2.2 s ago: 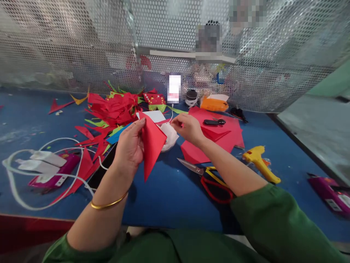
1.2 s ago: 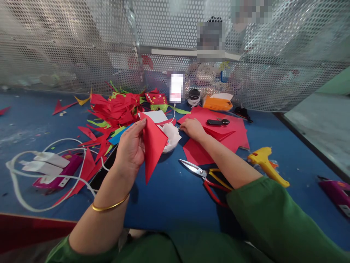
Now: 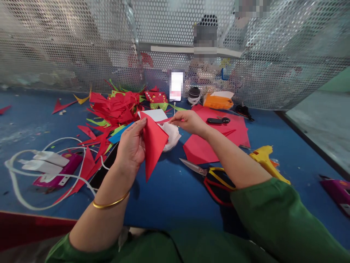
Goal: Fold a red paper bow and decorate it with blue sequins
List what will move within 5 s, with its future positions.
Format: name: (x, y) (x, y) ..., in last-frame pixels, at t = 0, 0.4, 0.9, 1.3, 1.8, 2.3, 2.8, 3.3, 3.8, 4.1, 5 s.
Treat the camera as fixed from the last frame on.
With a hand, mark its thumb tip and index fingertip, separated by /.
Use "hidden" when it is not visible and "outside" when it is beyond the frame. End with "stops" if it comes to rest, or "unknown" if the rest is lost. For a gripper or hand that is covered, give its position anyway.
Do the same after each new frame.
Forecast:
folded red paper piece: (154, 142) (156, 143) (156, 144) (156, 144) (154, 142) (151, 140) (168, 154) (188, 162) (171, 149) (168, 148) (184, 159)
scissors with red and yellow handles: (209, 177) (209, 177) (209, 177) (209, 177) (209, 177) (209, 177) (209, 177) (209, 177) (206, 174) (206, 176) (203, 145)
left hand: (148, 120)/(145, 118) (150, 120)/(148, 121) (150, 120)/(148, 120) (150, 120)/(148, 121) (146, 120)/(146, 119) (142, 118)/(143, 119) (165, 126)/(162, 128) (197, 146)/(194, 146) (171, 133)/(171, 130) (167, 130)/(165, 128) (184, 142)/(183, 141)
right hand: (174, 121)/(171, 122) (184, 123)/(183, 126) (183, 123)/(184, 126) (177, 126)/(179, 121) (182, 117)/(180, 119) (171, 131)/(170, 135) (176, 141)/(180, 142) (199, 155)/(199, 157) (228, 190)/(217, 175) (231, 191)/(218, 171) (206, 151)/(205, 146)

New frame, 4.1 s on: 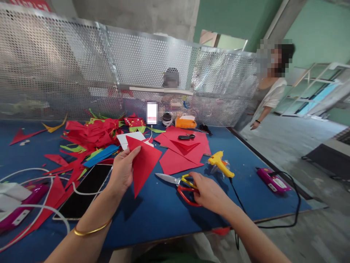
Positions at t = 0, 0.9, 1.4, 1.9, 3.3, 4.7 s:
folded red paper piece: (144, 161) (158, 168) (174, 164) (181, 173) (175, 175) (175, 189)
scissors with red and yellow handles: (181, 184) (175, 156) (180, 156) stops
left hand: (142, 147)/(141, 145) (156, 154)/(156, 154) (168, 164)/(169, 171) (177, 185)/(177, 180) (163, 178)/(169, 171) (166, 205)/(169, 205)
right hand: (200, 192)/(189, 177) (174, 159)/(175, 157) (184, 161)/(186, 157) (195, 166)/(197, 155) (184, 183)/(176, 176) (182, 207)/(174, 202)

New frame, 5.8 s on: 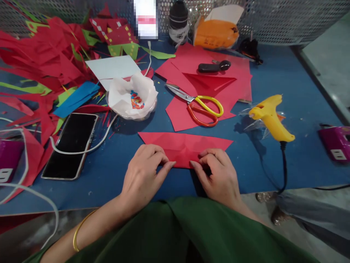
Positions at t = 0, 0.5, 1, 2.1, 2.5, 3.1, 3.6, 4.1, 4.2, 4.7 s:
folded red paper piece: (184, 148) (184, 148) (184, 148) (186, 148) (187, 149) (186, 151) (185, 150) (184, 106) (166, 76) (181, 94)
left hand: (170, 160)/(167, 166) (170, 160)/(165, 166) (170, 159)/(164, 166) (175, 167)/(184, 161) (178, 182)/(189, 168) (168, 186)/(181, 169) (170, 178)/(168, 187) (181, 112)/(175, 115) (178, 96)/(166, 95) (178, 105)/(173, 104)
right hand: (194, 162)/(199, 167) (194, 160)/(201, 167) (193, 160)/(200, 167) (194, 159)/(200, 166) (207, 162)/(212, 160) (197, 190)/(194, 168) (198, 173)/(192, 163) (215, 132)/(209, 119) (219, 109)/(209, 107) (190, 103)/(196, 98)

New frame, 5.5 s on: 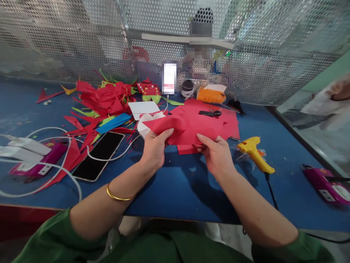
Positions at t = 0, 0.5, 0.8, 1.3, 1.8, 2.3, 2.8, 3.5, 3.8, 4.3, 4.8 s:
folded red paper piece: (187, 128) (187, 127) (189, 127) (188, 126) (188, 126) (183, 119) (187, 121) (176, 119) (181, 134) (193, 164) (188, 170)
left hand: (177, 128)/(172, 123) (170, 118)/(168, 114) (187, 136)/(181, 138) (187, 135)/(182, 138) (187, 135)/(183, 140) (181, 131)/(176, 133) (186, 133)/(180, 138) (180, 129)/(174, 132) (189, 143)/(185, 144) (159, 173)/(155, 160) (176, 185)/(177, 188)
right hand: (198, 134)/(202, 134) (198, 133)/(203, 134) (198, 132)/(200, 131) (200, 131)/(202, 131) (199, 131)/(202, 131) (215, 123)/(218, 122) (197, 132)/(202, 136) (207, 133)/(206, 130) (194, 149)/(199, 144) (201, 186)/(195, 190) (197, 189)/(195, 192)

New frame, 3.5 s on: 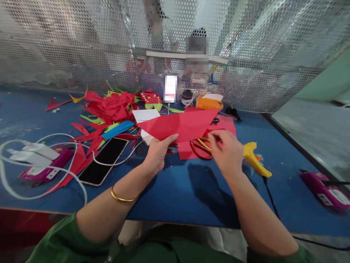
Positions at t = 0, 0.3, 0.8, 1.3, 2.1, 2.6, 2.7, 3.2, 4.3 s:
folded red paper piece: (178, 126) (183, 140) (194, 168) (189, 175) stops
left hand: (181, 135)/(176, 138) (190, 148)/(186, 149) (162, 176)/(158, 165) (179, 189)/(179, 192) (177, 183)/(172, 187) (176, 182)/(170, 185) (175, 182)/(170, 185) (177, 181)/(175, 181) (186, 212)/(189, 190)
right hand: (207, 139)/(205, 136) (195, 153)/(200, 149) (202, 189)/(197, 193) (198, 193)/(197, 196) (199, 189)/(202, 184) (199, 187)/(203, 183) (198, 188)/(203, 183) (198, 188)/(202, 182) (189, 212)/(187, 189)

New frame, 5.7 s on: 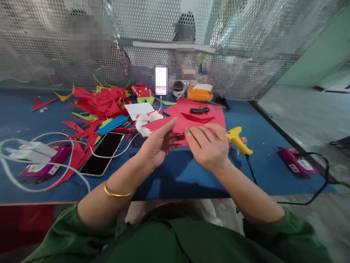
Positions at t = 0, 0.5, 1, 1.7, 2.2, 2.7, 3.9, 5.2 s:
folded red paper piece: (179, 126) (170, 116) (158, 110) (188, 112) (183, 130) (178, 132) (176, 130) (171, 124)
scissors with red and yellow handles: hidden (188, 136) (196, 122) (217, 119) (202, 124) (200, 124) (197, 127) (215, 153)
left hand: (177, 121)/(179, 127) (166, 119)/(162, 121) (158, 112)/(154, 112) (167, 129)/(167, 113) (180, 138)/(179, 137) (179, 134)/(177, 135) (177, 131)/(175, 133) (174, 129)/(172, 128)
right hand: (190, 136)/(181, 133) (196, 136)/(192, 132) (189, 127)/(191, 121) (198, 119)/(210, 127) (188, 133)/(199, 133) (186, 129)/(196, 134) (183, 135)/(192, 130) (209, 158)/(205, 148)

